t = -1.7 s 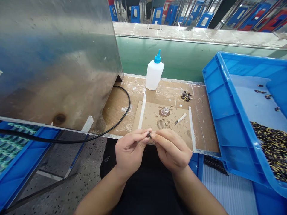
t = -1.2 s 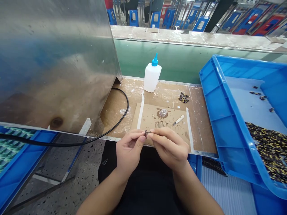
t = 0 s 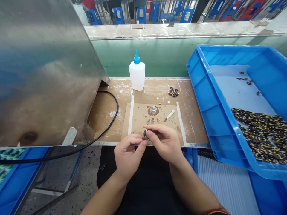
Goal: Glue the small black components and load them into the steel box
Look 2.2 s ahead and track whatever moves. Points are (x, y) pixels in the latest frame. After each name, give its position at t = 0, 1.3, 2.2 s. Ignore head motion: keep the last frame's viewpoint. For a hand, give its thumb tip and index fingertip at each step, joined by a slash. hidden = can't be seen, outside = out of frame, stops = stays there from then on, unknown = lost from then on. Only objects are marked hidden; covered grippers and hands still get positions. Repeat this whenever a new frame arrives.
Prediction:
small black glued assembly: (145, 134) (146, 139) (168, 139)
right hand: (147, 133)/(143, 128) (147, 135)/(144, 133) (169, 135)/(166, 133)

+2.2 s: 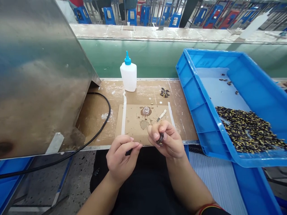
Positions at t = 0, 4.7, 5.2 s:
left hand: (138, 144)/(137, 146) outside outside/(28, 204)

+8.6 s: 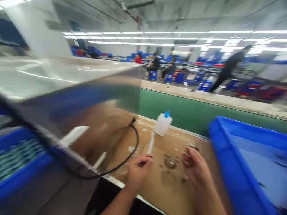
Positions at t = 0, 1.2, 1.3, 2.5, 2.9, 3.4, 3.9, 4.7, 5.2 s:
small black and yellow component: hidden (184, 157) (183, 157) (177, 157) (175, 158) (175, 159) (175, 159) (174, 161) (160, 163)
right hand: (185, 146)/(180, 146) (185, 157)/(183, 155) (185, 158)/(184, 157) (181, 158)/(178, 157) (178, 158)/(175, 158) (178, 159)/(174, 159) (179, 159)/(174, 159) (176, 159)/(176, 159) (162, 168)/(161, 163)

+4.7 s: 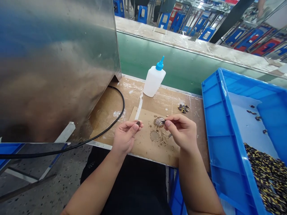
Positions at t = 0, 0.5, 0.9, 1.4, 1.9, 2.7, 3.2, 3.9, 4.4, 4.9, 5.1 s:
small dark round component: (138, 123) (140, 126) (142, 127) (142, 128) (144, 128) (145, 125) (145, 124) (143, 126) (142, 127) (147, 127) (147, 128)
small black and yellow component: (163, 122) (147, 128) (146, 128) (145, 129) (147, 129) (147, 125) (146, 125) (145, 127) (143, 128) (148, 126) (149, 127)
left hand: (139, 125)/(136, 125) (141, 128)/(137, 127) (143, 130)/(138, 129) (143, 131)/(139, 130) (144, 131)/(141, 129) (146, 132)/(146, 126) (144, 128)/(144, 124) (143, 129)/(144, 125) (142, 129)/(144, 128) (145, 130)/(147, 130) (145, 130)/(147, 131)
right hand: (165, 120)/(165, 120) (149, 131)/(148, 128) (148, 132)/(146, 129) (148, 132)/(145, 130) (149, 131)/(147, 131) (151, 127)/(147, 127) (151, 128)/(147, 128) (149, 130)/(146, 132) (147, 134)/(145, 134) (152, 125)/(150, 124) (151, 124)/(149, 124)

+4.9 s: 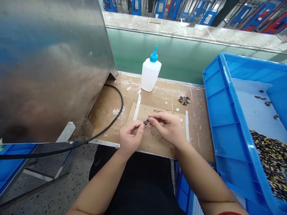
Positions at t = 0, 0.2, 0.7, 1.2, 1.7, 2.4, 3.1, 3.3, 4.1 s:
small dark round component: (146, 122) (146, 123) (142, 121) (142, 121) (142, 121) (178, 115) stops
small black and yellow component: (147, 121) (148, 122) (144, 121) (144, 122) (144, 122) (179, 115) stops
right hand: (150, 119)/(148, 119) (149, 119)/(147, 119) (146, 123)/(147, 124) (144, 127)/(146, 127) (145, 126)/(145, 125) (180, 115)/(177, 111) (177, 118)/(178, 110) (179, 119)/(179, 111) (182, 120)/(178, 114)

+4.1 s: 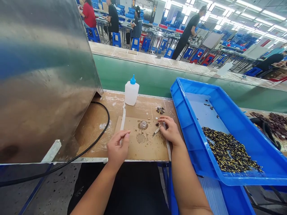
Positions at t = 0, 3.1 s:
small dark round component: (157, 125) (204, 183)
small black and yellow component: (158, 124) (207, 184)
right hand: (161, 126)/(157, 122) (191, 198)/(190, 199)

